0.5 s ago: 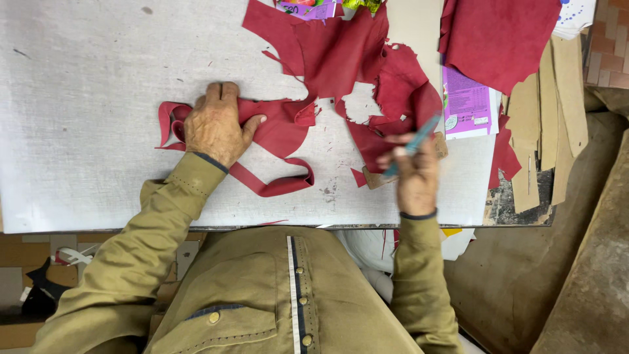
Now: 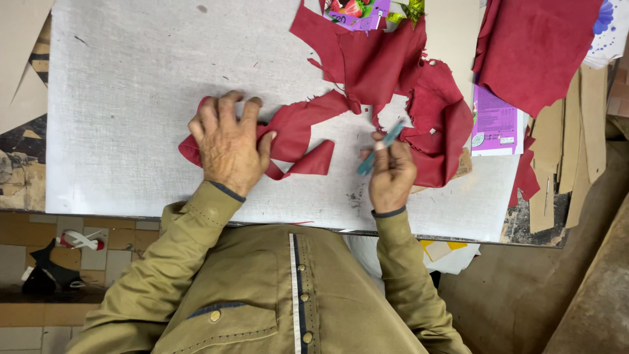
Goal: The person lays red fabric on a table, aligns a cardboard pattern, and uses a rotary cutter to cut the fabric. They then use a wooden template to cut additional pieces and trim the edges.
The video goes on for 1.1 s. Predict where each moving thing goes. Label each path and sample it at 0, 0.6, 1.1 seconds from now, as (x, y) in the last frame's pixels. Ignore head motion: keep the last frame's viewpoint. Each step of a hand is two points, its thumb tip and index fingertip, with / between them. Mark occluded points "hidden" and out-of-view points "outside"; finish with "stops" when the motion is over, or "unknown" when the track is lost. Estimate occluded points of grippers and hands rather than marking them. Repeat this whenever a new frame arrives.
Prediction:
red fabric scrap with thin strips: (285, 133) (288, 133) (238, 96)
blue-handled cutting knife: (381, 148) (335, 157) (409, 183)
left hand: (270, 132)/(255, 106) (289, 135)/(287, 101) (218, 65)/(212, 75)
right hand: (378, 143)/(373, 137) (339, 169)/(332, 148) (394, 178)/(397, 176)

